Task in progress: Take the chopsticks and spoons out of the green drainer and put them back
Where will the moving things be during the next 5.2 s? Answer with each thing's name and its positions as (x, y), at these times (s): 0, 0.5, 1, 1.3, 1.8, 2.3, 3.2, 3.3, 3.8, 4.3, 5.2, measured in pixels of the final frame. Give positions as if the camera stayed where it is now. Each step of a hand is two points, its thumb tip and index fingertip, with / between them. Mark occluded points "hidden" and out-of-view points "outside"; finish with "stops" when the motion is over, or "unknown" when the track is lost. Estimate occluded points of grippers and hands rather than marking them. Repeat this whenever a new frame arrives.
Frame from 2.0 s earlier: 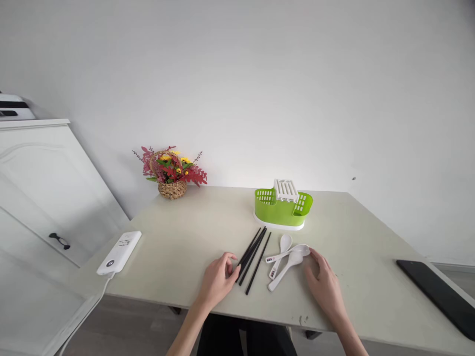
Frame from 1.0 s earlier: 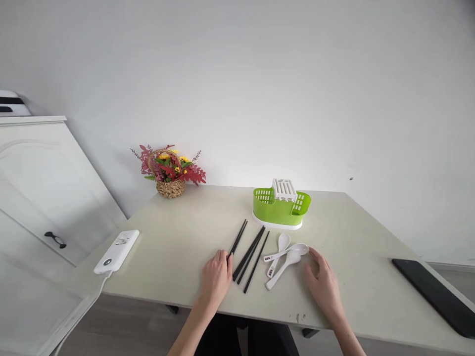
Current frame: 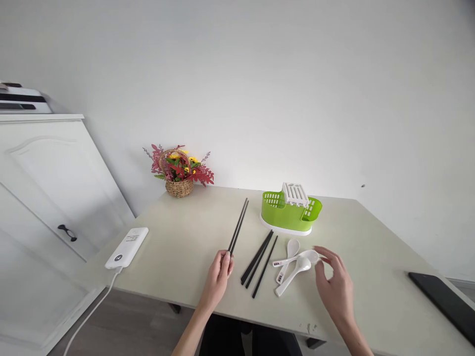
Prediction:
pair of black chopsticks: (238, 228) (250, 236) (244, 242) (246, 245) (249, 251) (249, 254) (250, 254) (250, 253) (262, 242) (275, 218) (279, 190)
left hand: (228, 254)/(233, 263) (236, 259)/(243, 267) (240, 263)/(246, 264) (244, 266)/(247, 267) (246, 270)/(251, 270) (246, 272)/(251, 269) (246, 271)/(249, 272) (246, 271)/(249, 271) (246, 269)/(249, 270) (245, 269)/(250, 275) (245, 269)/(247, 277)
right hand: (320, 260)/(315, 250) (249, 220)/(247, 232) (235, 231)/(243, 240) (238, 229)/(244, 238) (245, 229)/(252, 239) (246, 238)/(252, 246) (248, 236)/(260, 248) (248, 234)/(259, 248) (266, 221)/(277, 235) (292, 194)/(299, 206) (282, 174)/(287, 179)

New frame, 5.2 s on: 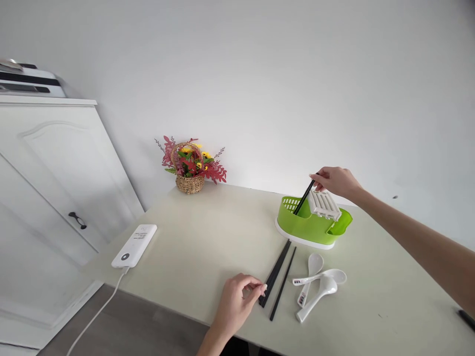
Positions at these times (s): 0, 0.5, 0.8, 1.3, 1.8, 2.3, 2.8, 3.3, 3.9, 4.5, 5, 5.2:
pair of black chopsticks: (275, 273) (275, 273) (275, 273) (275, 273) (274, 281) (275, 281) (275, 281) (276, 279) (276, 263) (258, 245) (256, 250) (257, 254)
left hand: (265, 285)/(267, 294) (265, 282)/(267, 292) (264, 280)/(266, 294) (264, 281)/(266, 295) (265, 282)/(266, 297) (265, 282)/(267, 295) (265, 282)/(267, 294) (265, 282)/(266, 294) (267, 285)/(272, 285) (251, 270)/(258, 271) stops
right hand: (310, 177)/(316, 184) (307, 171)/(311, 167) (288, 218)/(284, 219) (297, 253)/(287, 257) (291, 253)/(289, 258) (291, 254)/(293, 261) (291, 256)/(293, 263) (292, 258)/(295, 262) (291, 247)/(294, 249) (267, 230)/(270, 232) (257, 241)/(266, 245) (257, 247)/(268, 250)

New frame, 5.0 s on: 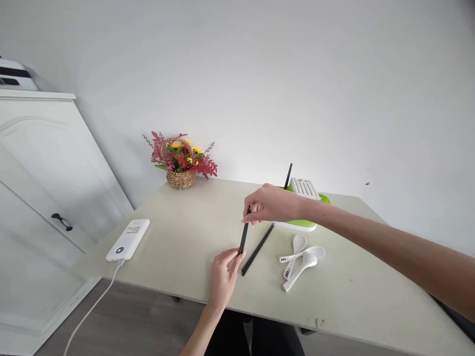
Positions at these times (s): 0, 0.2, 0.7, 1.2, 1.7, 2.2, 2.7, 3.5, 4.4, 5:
pair of black chopsticks: (245, 233) (246, 237) (248, 235) (250, 235) (256, 228) (296, 164) (285, 182) stops
pair of black chopsticks: (258, 249) (258, 249) (258, 249) (258, 249) (258, 249) (258, 249) (258, 249) (261, 240) (264, 239) (267, 233)
left hand: (242, 254)/(247, 249) (243, 254)/(249, 252) (244, 254)/(249, 254) (246, 255)/(250, 256) (246, 254)/(250, 258) (245, 255)/(248, 260) (245, 255)/(246, 258) (249, 257)/(246, 256) (241, 263)/(246, 263) (259, 258)/(260, 261)
right hand: (244, 222)/(252, 224) (244, 227)/(254, 229) (249, 219)/(256, 222) (251, 221)/(261, 222) (264, 205)/(273, 208) (309, 143)/(318, 149) (286, 169)/(292, 172) (279, 169)/(277, 167) (296, 207)/(290, 212) (280, 217)/(272, 210)

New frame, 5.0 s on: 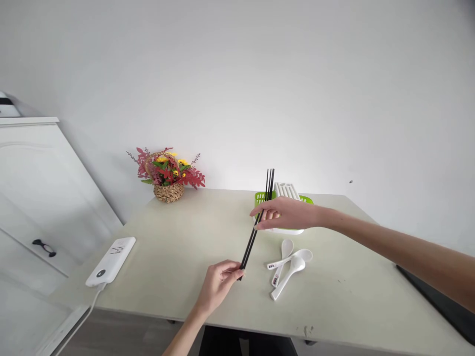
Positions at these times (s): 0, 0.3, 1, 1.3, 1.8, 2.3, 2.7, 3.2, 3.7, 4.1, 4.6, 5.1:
pair of black chopsticks: (251, 243) (247, 249) (246, 251) (261, 177) (266, 189) (269, 190) (270, 184) stops
white soup spoon: (289, 274) (289, 274) (289, 274) (289, 274) (289, 274) (289, 274) (289, 274) (289, 274) (289, 274) (288, 279) (279, 220) (268, 200)
left hand: (244, 271)/(246, 273) (245, 274)/(245, 276) (243, 275)/(246, 277) (239, 270)/(238, 261) (240, 272)/(243, 268) (242, 273)/(244, 270) (241, 272)/(244, 272) (243, 272)/(245, 272) (245, 272)/(246, 272) (243, 272)/(245, 272) (242, 273)/(244, 274) (240, 273)/(244, 277)
right hand: (255, 227)/(251, 220) (246, 232)/(249, 238) (240, 234)/(256, 239) (272, 155)/(283, 160) (265, 175)/(272, 178) (261, 173)/(262, 166) (268, 196)/(265, 199) (314, 246)/(297, 239) (316, 256)/(298, 247) (304, 264)/(296, 268) (297, 220)/(296, 225) (276, 199)/(274, 198)

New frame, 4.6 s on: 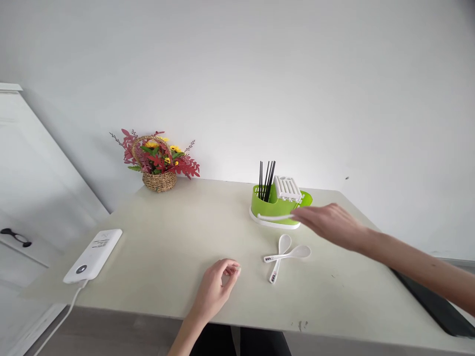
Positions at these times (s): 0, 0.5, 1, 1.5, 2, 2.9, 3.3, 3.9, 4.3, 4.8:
white soup spoon: (281, 217) (267, 194) (259, 193) (254, 191) (254, 191) (258, 184) stops
white soup spoon: (288, 255) (288, 255) (288, 255) (288, 255) (288, 255) (288, 255) (288, 255) (286, 255) (263, 205) (253, 187)
right hand: (299, 217)/(296, 222) (276, 193)/(274, 193) (258, 199)/(261, 201) (247, 195)/(253, 199) (239, 180)/(252, 195) (300, 218)/(301, 222) (315, 259)/(296, 244) (309, 256)/(297, 251) (265, 219)/(258, 220) (255, 188)/(256, 187)

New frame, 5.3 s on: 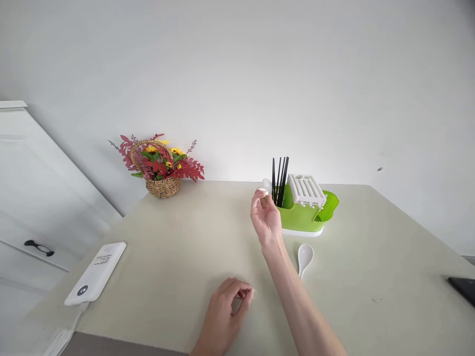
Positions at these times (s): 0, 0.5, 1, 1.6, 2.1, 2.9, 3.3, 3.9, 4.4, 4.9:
white soup spoon: (304, 262) (304, 262) (304, 262) (290, 240) (286, 190) (350, 197) stops
green and white cutlery drainer: (302, 211) (302, 211) (302, 211) (302, 211) (302, 211) (293, 211) (303, 212) (344, 206) (354, 205) (362, 204)
right hand: (266, 191)/(269, 191) (263, 198)/(261, 197) (315, 236)/(315, 232) (300, 223)/(298, 226) (298, 188)/(293, 187) (282, 210)/(278, 194) (301, 211)/(299, 184) (344, 200)/(348, 177) (359, 205)/(365, 180) (320, 266)/(319, 243)

